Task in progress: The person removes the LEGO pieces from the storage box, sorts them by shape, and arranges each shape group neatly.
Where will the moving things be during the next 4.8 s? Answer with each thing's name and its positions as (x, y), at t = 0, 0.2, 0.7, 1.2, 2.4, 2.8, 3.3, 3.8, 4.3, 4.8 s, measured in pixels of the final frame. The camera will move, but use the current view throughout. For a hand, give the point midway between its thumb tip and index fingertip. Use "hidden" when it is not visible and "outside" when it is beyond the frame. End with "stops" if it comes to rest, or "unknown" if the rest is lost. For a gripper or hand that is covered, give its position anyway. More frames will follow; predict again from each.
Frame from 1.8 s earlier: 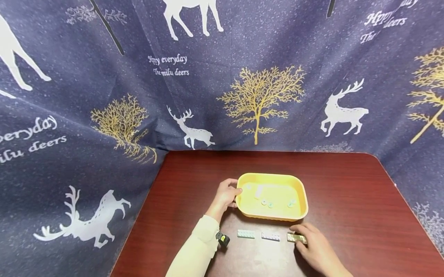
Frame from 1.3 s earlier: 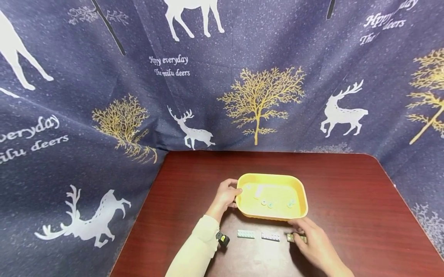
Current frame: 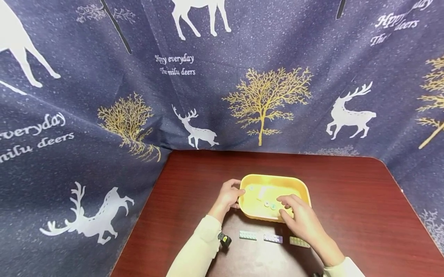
right hand: (279, 206) (277, 204) (270, 201) (265, 197) (258, 195) (258, 196) (262, 198) (262, 197) (263, 195) (262, 193)

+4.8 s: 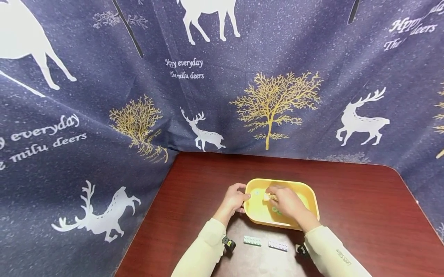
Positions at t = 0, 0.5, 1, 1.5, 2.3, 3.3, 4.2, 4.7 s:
pale yellow-green rectangular LEGO plate: (271, 197) (275, 196) (285, 199) (295, 205) (309, 217) (325, 239) (330, 250) (331, 251)
right hand: (268, 198) (272, 197) (282, 200) (290, 205) (304, 218) (319, 239) (325, 253) (326, 255)

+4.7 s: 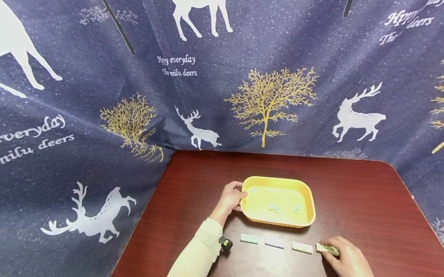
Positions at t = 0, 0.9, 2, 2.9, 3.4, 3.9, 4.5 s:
right hand: (322, 253) (320, 253) (316, 228) (301, 207) (292, 206) (288, 205) (288, 205)

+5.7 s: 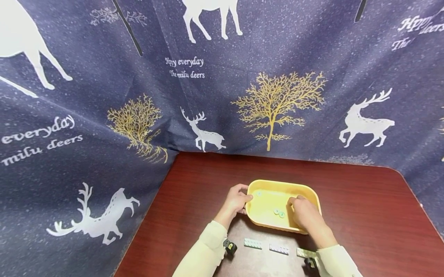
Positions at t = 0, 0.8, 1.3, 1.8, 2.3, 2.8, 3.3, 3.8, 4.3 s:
small round mint-green LEGO piece: hidden (294, 208) (296, 205) (296, 203) (293, 205) (293, 208) (289, 212) (281, 221) (271, 231)
right hand: (292, 210) (290, 208) (291, 205) (291, 203) (291, 207) (288, 210) (285, 214) (277, 223) (268, 234)

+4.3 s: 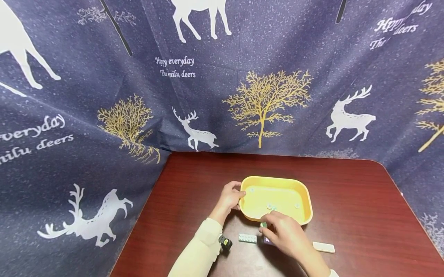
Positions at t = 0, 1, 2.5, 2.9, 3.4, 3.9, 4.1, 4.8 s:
small round mint-green LEGO piece: (264, 225) (251, 245) (248, 253) stops
right hand: (261, 228) (248, 250) (245, 259) (245, 258) (248, 246) (262, 225) (268, 216) (282, 205)

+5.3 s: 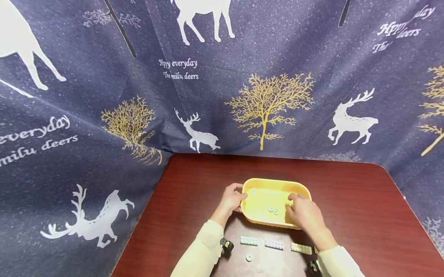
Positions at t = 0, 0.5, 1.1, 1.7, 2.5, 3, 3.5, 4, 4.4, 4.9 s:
right hand: (288, 204) (288, 203) (286, 201) (277, 200) (284, 202) (284, 203) (280, 200) (281, 203) (278, 203) (275, 208)

